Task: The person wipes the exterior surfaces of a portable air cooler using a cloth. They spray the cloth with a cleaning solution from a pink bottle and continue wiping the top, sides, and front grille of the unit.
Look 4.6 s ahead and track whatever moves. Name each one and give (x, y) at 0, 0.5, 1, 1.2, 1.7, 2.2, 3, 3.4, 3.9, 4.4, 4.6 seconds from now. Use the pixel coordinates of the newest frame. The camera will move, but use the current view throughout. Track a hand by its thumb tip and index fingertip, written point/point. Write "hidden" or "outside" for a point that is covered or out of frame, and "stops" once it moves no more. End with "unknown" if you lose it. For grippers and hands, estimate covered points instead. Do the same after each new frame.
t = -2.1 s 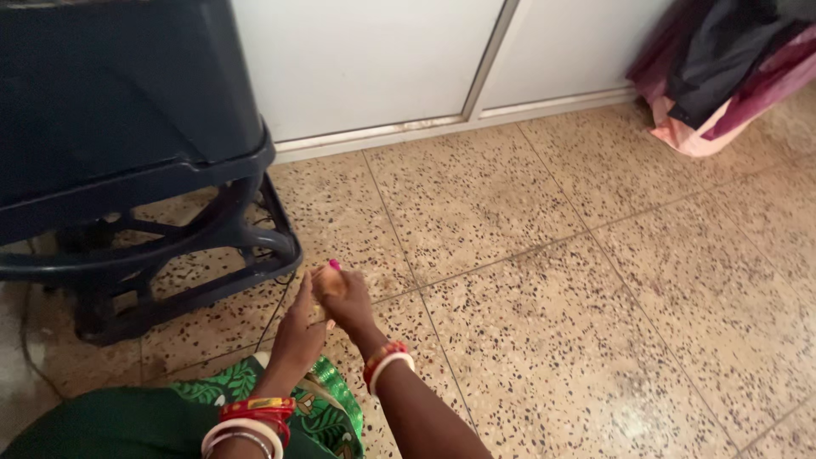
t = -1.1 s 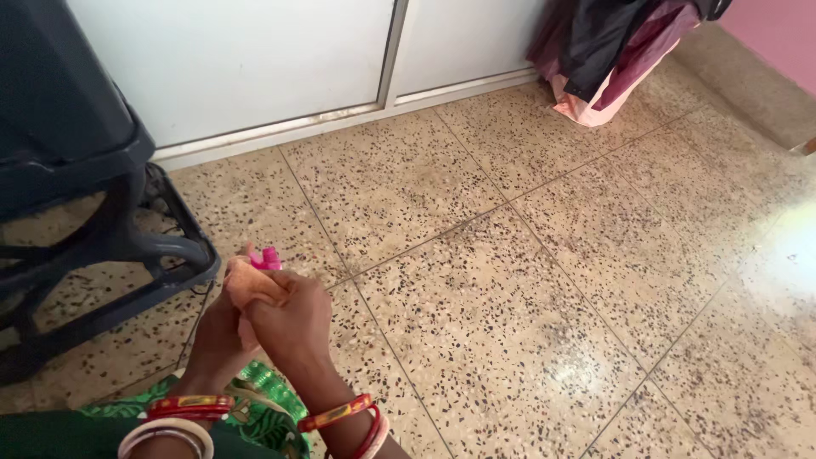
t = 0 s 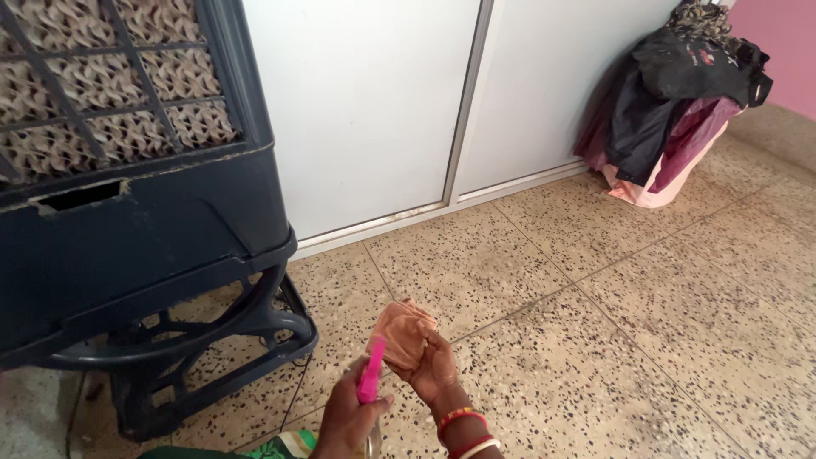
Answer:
peach cleaning cloth: (403, 335) (405, 333) (405, 336) (401, 330) (401, 331) (397, 339) (406, 329) (386, 325) (425, 339) (397, 326) (390, 329)
spray bottle with pink nozzle: (370, 400) (379, 408) (370, 402) (380, 407) (381, 408) (375, 405) (375, 398) (384, 391) (402, 391) (395, 377) (390, 375)
left hand: (392, 399)/(375, 363) (399, 410)/(387, 380) (390, 402)/(377, 371) (400, 409)/(387, 375) (400, 408)/(388, 377) (396, 406)/(385, 385) (395, 383)/(381, 371) (394, 382)/(388, 367) (416, 391)/(394, 355) (402, 380)/(370, 346) (408, 377)/(371, 348)
right hand: (423, 324)/(399, 327) (428, 327)/(404, 324) (424, 326)/(402, 323) (423, 324)/(401, 320) (424, 325)/(401, 322) (420, 332)/(398, 330) (424, 321)/(403, 310) (407, 319)/(393, 305) (444, 331)/(424, 325) (408, 318)/(399, 314) (401, 322)/(393, 311)

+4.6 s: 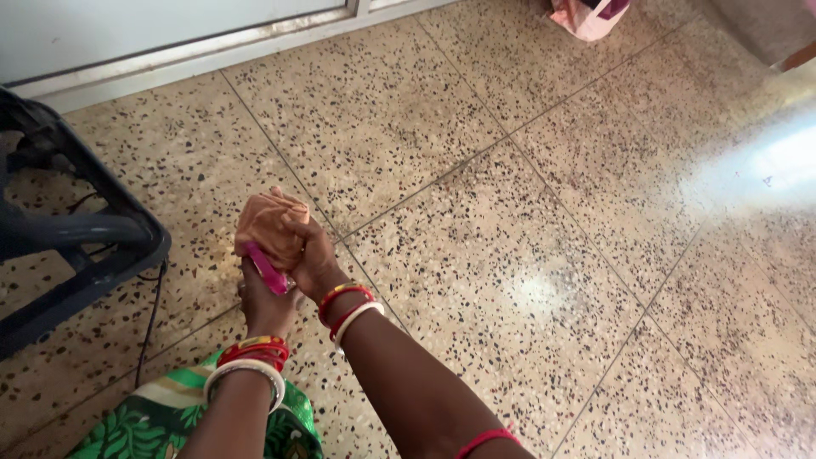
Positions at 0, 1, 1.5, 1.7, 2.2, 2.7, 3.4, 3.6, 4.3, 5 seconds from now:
peach cleaning cloth: (272, 226) outside hidden hidden hidden hidden hidden hidden hidden hidden
spray bottle with pink nozzle: (275, 283) (155, 352) hidden hidden hidden hidden hidden hidden hidden hidden
left hand: (304, 279)/(251, 244) outside unknown
right hand: (287, 218)/(277, 198) outside unknown

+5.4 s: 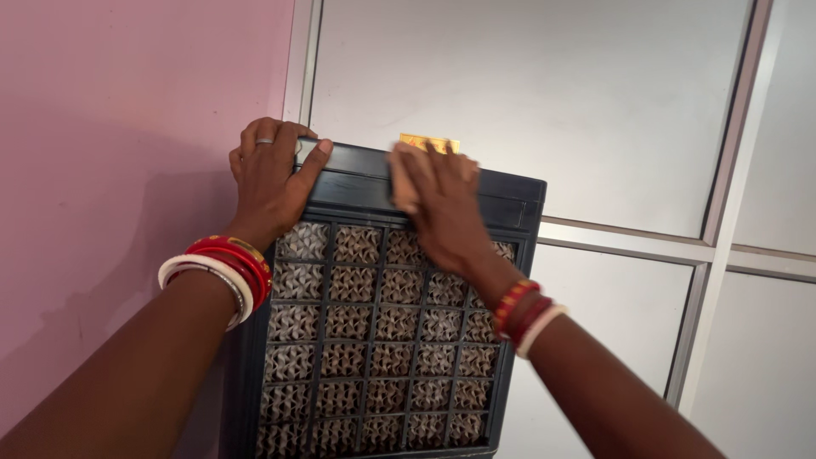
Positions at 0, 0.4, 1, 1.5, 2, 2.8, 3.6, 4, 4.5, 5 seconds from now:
peach cleaning cloth: (423, 177) (338, 171) (495, 192) (356, 170) (517, 198) (395, 171) (364, 162) (424, 185) (420, 184) (453, 191)
left hand: (329, 150)/(315, 143) (304, 140)/(308, 139) (321, 174)/(307, 134) (311, 183)/(311, 135) (314, 181)/(312, 134) (314, 176)/(310, 128) (314, 181)/(309, 129) (315, 183)/(310, 136) (337, 184)/(312, 143) (338, 183)/(319, 148)
right hand: (405, 201)/(405, 149) (325, 200)/(314, 141) (479, 208)/(504, 166) (349, 199)/(336, 140) (513, 220)/(520, 173) (411, 202)/(391, 149) (359, 190)/(351, 132) (431, 217)/(418, 166) (412, 210)/(412, 152) (449, 219)/(456, 186)

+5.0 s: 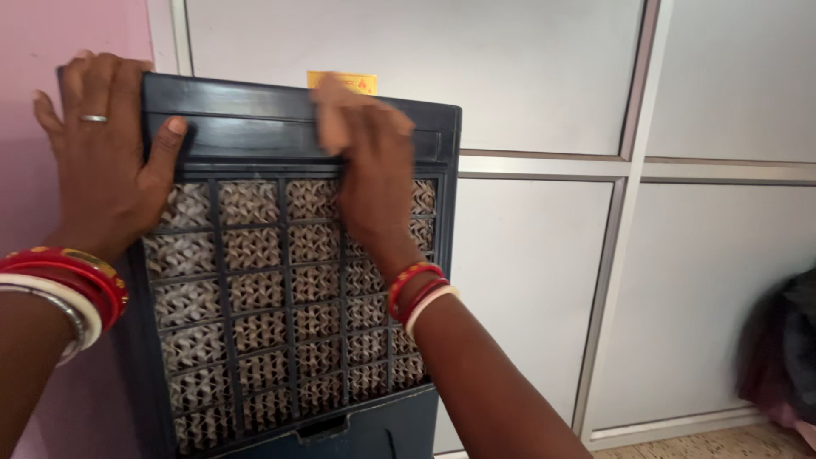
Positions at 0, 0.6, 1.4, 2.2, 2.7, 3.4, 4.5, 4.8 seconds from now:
peach cleaning cloth: (353, 116) (218, 107) (203, 96) (210, 101) (457, 128) (454, 125) (416, 162) (252, 161)
left hand: (181, 118)/(142, 70) (184, 118)/(155, 82) (151, 97)/(141, 54) (135, 98)/(110, 49) (135, 104)/(97, 47) (133, 102)/(105, 51) (125, 70)/(125, 60) (117, 59)/(136, 73)
right hand: (355, 153)/(354, 108) (225, 159)/(198, 102) (195, 159)/(164, 96) (219, 173)/(193, 90) (442, 157)/(464, 122) (442, 152)/(459, 111) (401, 208)/(395, 161) (250, 223)/(215, 166)

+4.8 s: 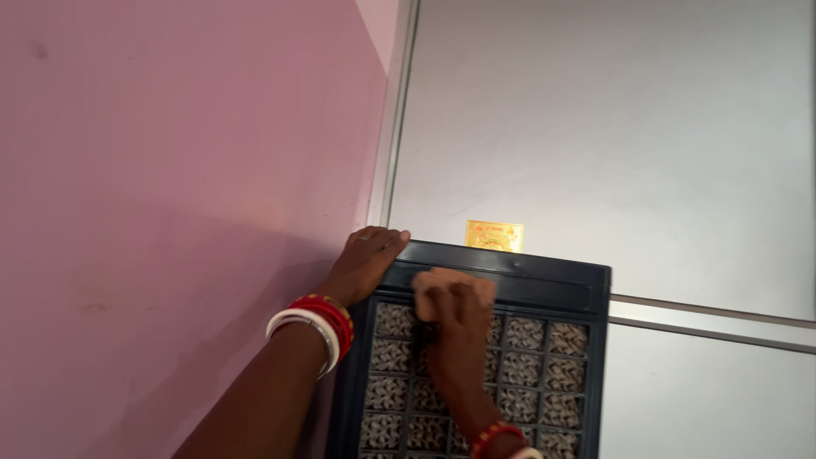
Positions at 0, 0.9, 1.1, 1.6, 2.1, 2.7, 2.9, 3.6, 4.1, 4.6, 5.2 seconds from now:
peach cleaning cloth: (453, 291) (345, 454) (424, 314) (415, 398) (398, 361) (464, 342) (456, 402) (491, 398) (529, 355) (567, 302) (580, 264)
left hand: (405, 237)/(399, 239) (362, 318)/(360, 286) (370, 318)/(359, 283) (378, 331)/(364, 295) (358, 362)/(354, 324) (436, 394)/(425, 316) (425, 412)/(424, 324) (441, 425)/(424, 323) (451, 418)/(440, 326) (449, 413)/(435, 328) (445, 417)/(435, 334)
right hand: (443, 330)/(434, 292) outside/(343, 437) (415, 352)/(406, 320) (429, 433)/(397, 402) (401, 410)/(372, 369) (462, 379)/(451, 343) (455, 426)/(438, 398) (490, 421)/(476, 398) (530, 383)/(515, 351) (570, 327)/(564, 296) (584, 283)/(595, 252)

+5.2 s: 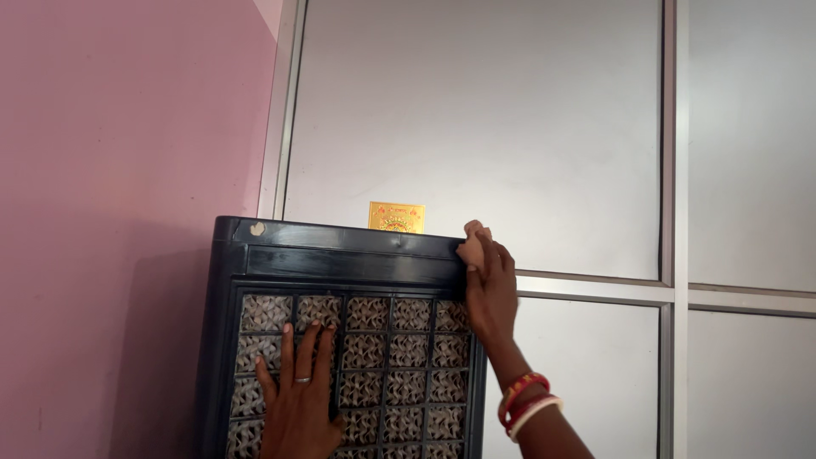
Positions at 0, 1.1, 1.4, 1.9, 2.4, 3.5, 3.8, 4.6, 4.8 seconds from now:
peach cleaning cloth: (476, 246) outside outside outside (333, 417) (215, 327) outside outside outside
left hand: (339, 421)/(327, 330) outside/(296, 424) outside outside outside outside outside outside outside
right hand: (480, 265)/(489, 233) outside outside outside (331, 455)/(315, 427) (212, 363)/(180, 330) outside outside outside

